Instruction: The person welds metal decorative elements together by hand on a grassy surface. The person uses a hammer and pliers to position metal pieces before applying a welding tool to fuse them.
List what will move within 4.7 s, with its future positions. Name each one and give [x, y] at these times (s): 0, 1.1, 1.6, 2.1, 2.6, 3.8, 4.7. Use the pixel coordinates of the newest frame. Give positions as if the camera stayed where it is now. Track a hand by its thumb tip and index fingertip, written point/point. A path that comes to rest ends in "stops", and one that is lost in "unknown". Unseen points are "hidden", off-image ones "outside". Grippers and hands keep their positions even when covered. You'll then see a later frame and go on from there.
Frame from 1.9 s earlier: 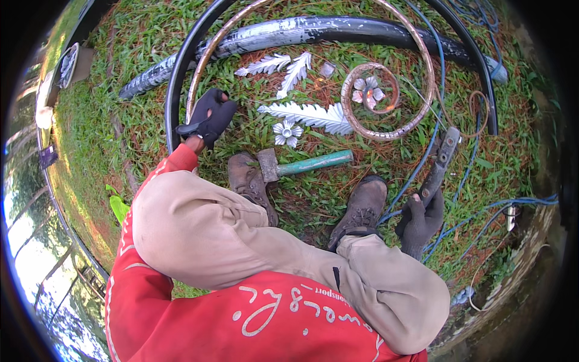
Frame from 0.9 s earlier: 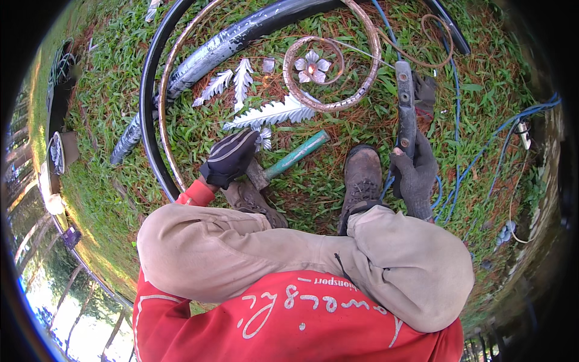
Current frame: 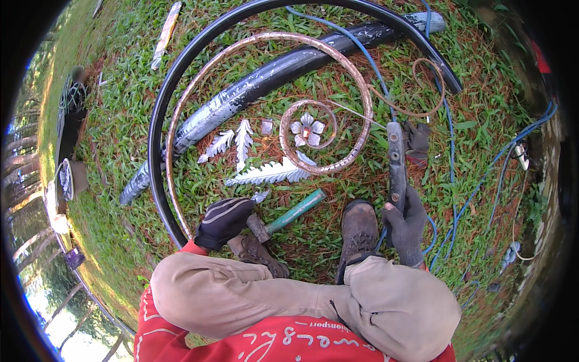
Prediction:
welding electrode holder: [397, 167] [403, 166] [410, 166] [410, 166] [410, 166] [403, 186] [401, 185]
silver metal flower: [260, 196] [304, 130] [307, 130] [306, 129] [306, 128] [305, 127] [309, 130]
left hand: [245, 216]/[251, 202] [291, 124]/[291, 119] [293, 121]/[291, 116] [293, 129]/[286, 132] [289, 128]/[286, 131] [291, 126]/[288, 129] [294, 127]/[292, 128]
right hand: [388, 206]/[398, 184] [393, 206]/[401, 185] [397, 204]/[406, 185] [397, 205]/[407, 185] [398, 205]/[406, 187] [394, 222]/[409, 198] [395, 219]/[409, 196]

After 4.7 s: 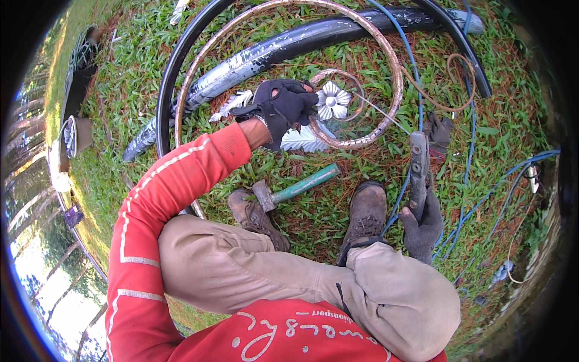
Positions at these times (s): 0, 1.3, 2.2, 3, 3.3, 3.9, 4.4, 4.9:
welding electrode holder: [418, 175] [422, 174] [413, 178] [372, 55] [352, 53] [343, 52] [351, 53] [356, 52]
left hand: [317, 95]/[315, 96] [317, 96]/[314, 93] [317, 95]/[313, 94] [318, 96]/[313, 95] [319, 96]/[314, 96] [318, 99]/[311, 95] [323, 119]/[315, 86] [317, 124]/[320, 90]
right hand: [407, 209]/[423, 187] [407, 208]/[424, 187] [411, 209]/[430, 185] [361, 104]/[379, 83] [353, 101]/[369, 76] [349, 98]/[364, 76] [351, 95]/[364, 73] [350, 93]/[364, 76]

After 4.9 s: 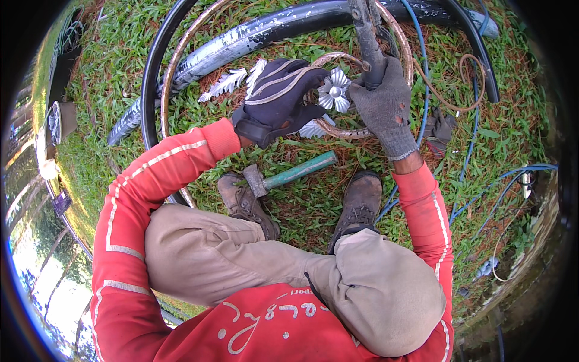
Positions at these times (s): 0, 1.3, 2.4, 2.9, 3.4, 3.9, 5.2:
welding electrode holder: [367, 38] [429, 173] [411, 168] [408, 166] [407, 168] [405, 165] [415, 162]
right hand: [356, 81]/[373, 64] [418, 208]/[441, 191] [412, 204]/[429, 187] [411, 205]/[426, 190] [408, 204]/[425, 184] [409, 201]/[422, 191] [413, 200]/[430, 184]

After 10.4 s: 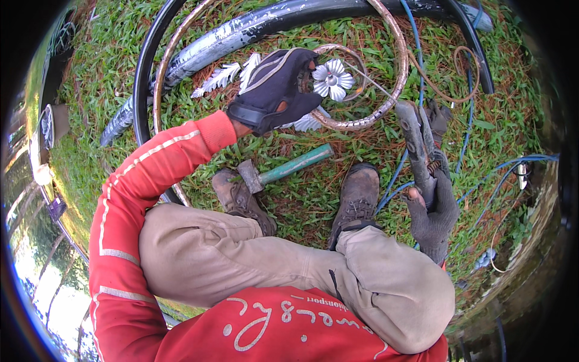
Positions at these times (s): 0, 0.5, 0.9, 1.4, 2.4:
welding electrode holder: [417, 149] [423, 150] [472, 161] [475, 179] [464, 177]
left hand: [316, 98]/[315, 62] [315, 99]/[315, 61] [248, 27]/[229, 5] [245, 96]/[241, 66] [224, 86]/[220, 70]
right hand: [412, 188]/[429, 172] [414, 188]/[431, 172] [450, 188]/[451, 177] [462, 189]/[455, 185] [451, 188]/[446, 186]

